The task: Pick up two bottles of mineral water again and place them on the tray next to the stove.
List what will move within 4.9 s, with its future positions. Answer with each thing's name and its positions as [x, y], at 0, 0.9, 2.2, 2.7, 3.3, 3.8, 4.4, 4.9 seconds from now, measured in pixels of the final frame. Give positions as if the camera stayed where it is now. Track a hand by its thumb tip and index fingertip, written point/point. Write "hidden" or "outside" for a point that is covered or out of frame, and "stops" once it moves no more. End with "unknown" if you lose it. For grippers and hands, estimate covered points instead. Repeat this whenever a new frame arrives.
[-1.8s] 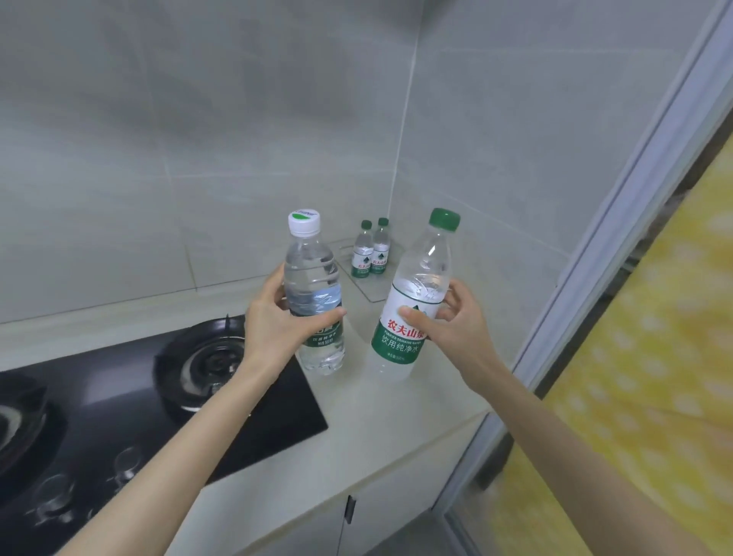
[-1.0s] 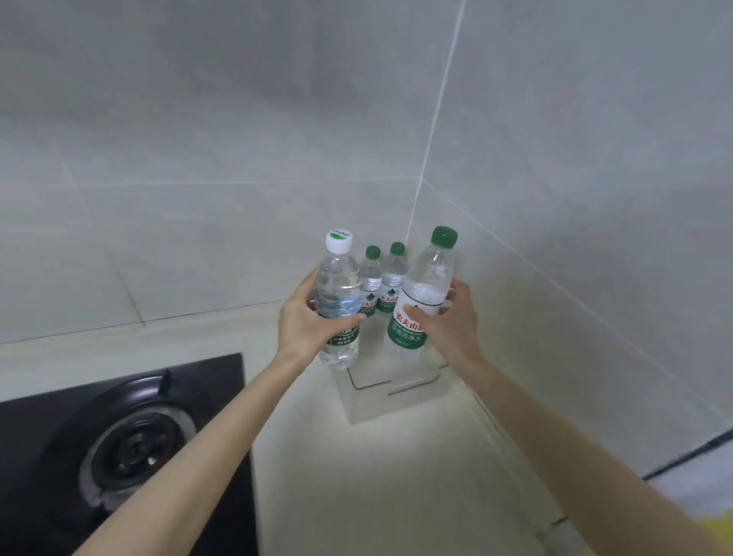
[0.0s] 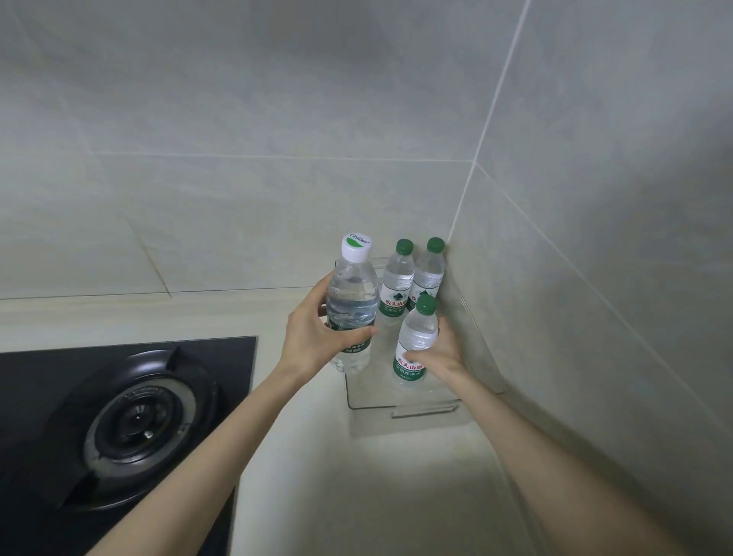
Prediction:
small white-capped water bottle: [353, 305] [355, 307] [362, 281] stops
green-capped water bottle: [416, 338] [416, 345] [416, 345] [416, 345] [416, 337] [429, 303] stops
left hand: [375, 334]/[346, 274] [373, 341]/[345, 273] [348, 342]/[340, 305] [346, 342]/[338, 306] [347, 341]/[339, 306] [348, 340]/[340, 304] [348, 339]/[342, 305] [318, 329]/[317, 298]
right hand: [402, 358]/[421, 327] [348, 265]/[353, 243] [364, 259]/[366, 238] [383, 269]/[381, 253] [426, 308]/[433, 299] [436, 274]/[448, 265] [440, 268]/[441, 247] [405, 311]/[396, 280]

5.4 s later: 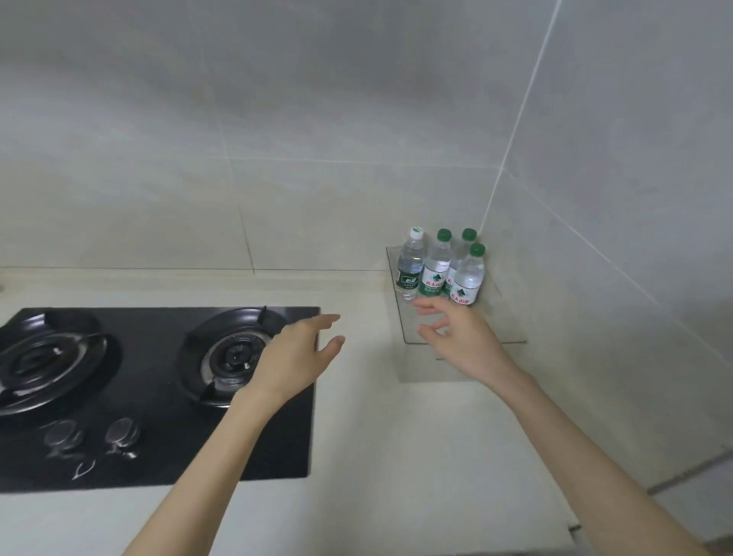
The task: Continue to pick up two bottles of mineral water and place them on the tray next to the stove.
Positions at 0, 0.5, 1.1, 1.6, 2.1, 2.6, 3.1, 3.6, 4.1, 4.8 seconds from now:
left hand: [341, 335]/[337, 311] [255, 516]/[236, 466] unknown
right hand: [417, 330]/[410, 305] [362, 466]/[341, 432] unknown

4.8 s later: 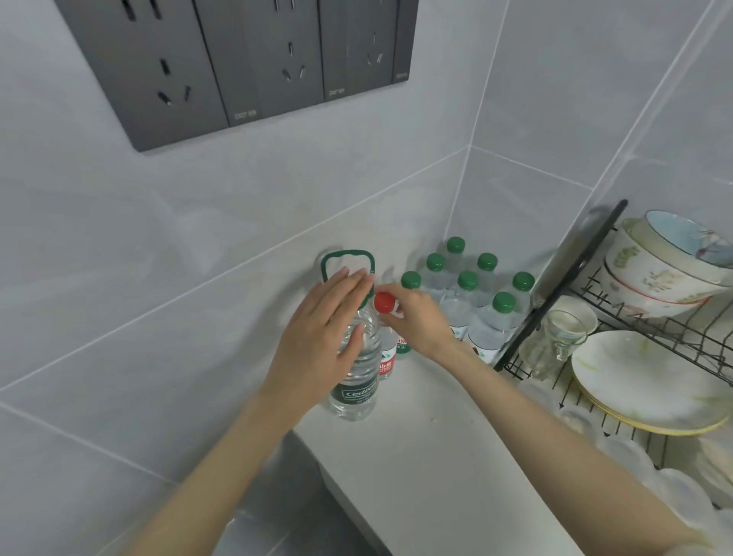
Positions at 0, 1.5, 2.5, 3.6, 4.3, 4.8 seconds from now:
red-capped water bottle: [386, 337] [458, 404] [432, 401] [425, 398] [466, 378] [609, 504]
green-capped water bottle: [489, 330] [487, 330] [483, 405] [483, 410] [535, 420] outside
left hand: [357, 321]/[365, 274] [483, 386]/[489, 347] [454, 385]/[456, 364] [442, 436]/[427, 394] [474, 430]/[465, 383] outside/[611, 531]
right hand: [379, 317]/[375, 293] [501, 317]/[509, 287] [494, 386]/[495, 357] [463, 431]/[493, 399] [511, 452]/[543, 420] outside

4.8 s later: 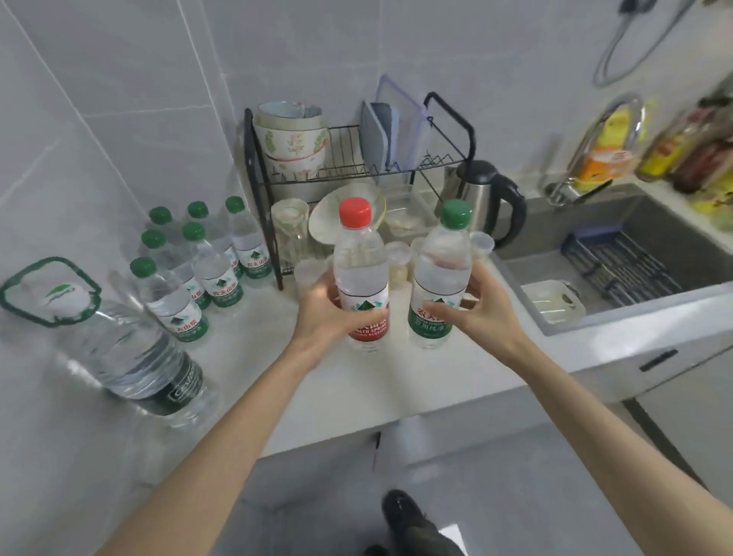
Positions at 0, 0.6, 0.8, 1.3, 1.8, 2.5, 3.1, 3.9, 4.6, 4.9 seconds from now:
red-capped water bottle: [362, 274] outside outside hidden hidden hidden hidden hidden hidden hidden
green-capped water bottle: [440, 275] outside outside hidden hidden hidden hidden hidden hidden hidden
left hand: [383, 316]/[362, 277] outside outside unknown
right hand: [424, 307]/[440, 266] outside outside unknown

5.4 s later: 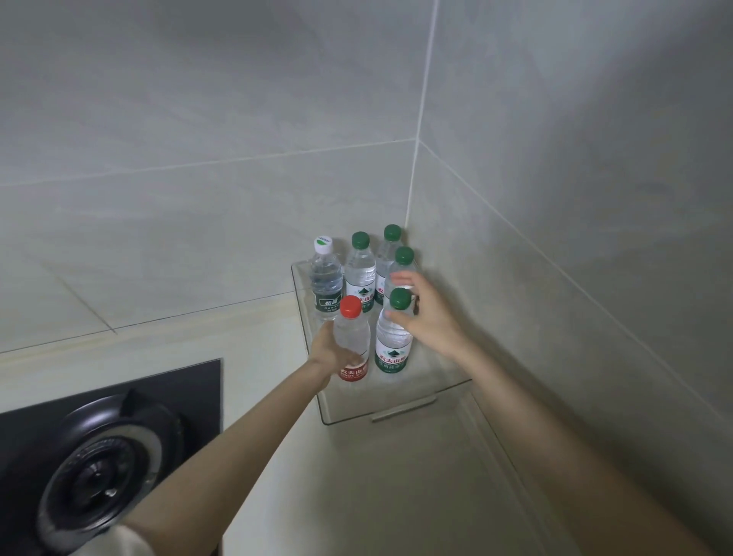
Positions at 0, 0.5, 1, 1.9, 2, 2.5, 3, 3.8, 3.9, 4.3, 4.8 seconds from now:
red-capped water bottle: [352, 339] [352, 342] [341, 322] [331, 307] stops
green-capped water bottle: [394, 332] [394, 332] [394, 332] [394, 332] [394, 334] [381, 317] [364, 300] stops
left hand: [363, 360]/[345, 327] [327, 368]/[307, 316] [330, 370]/[308, 323] [330, 370]/[309, 324] [330, 370]/[308, 324] [331, 370]/[307, 324] [330, 369]/[308, 324] [287, 364]/[274, 315] [262, 370]/[251, 320] [141, 505]/[143, 441] outside
right hand: [385, 316]/[389, 281] [346, 318]/[338, 286] [339, 300]/[334, 294] [385, 312]/[379, 282] [398, 316]/[391, 295] [383, 289]/[372, 271] [369, 275]/[360, 255] [353, 325]/[344, 285] [345, 342]/[336, 301] [284, 461]/[274, 410] outside

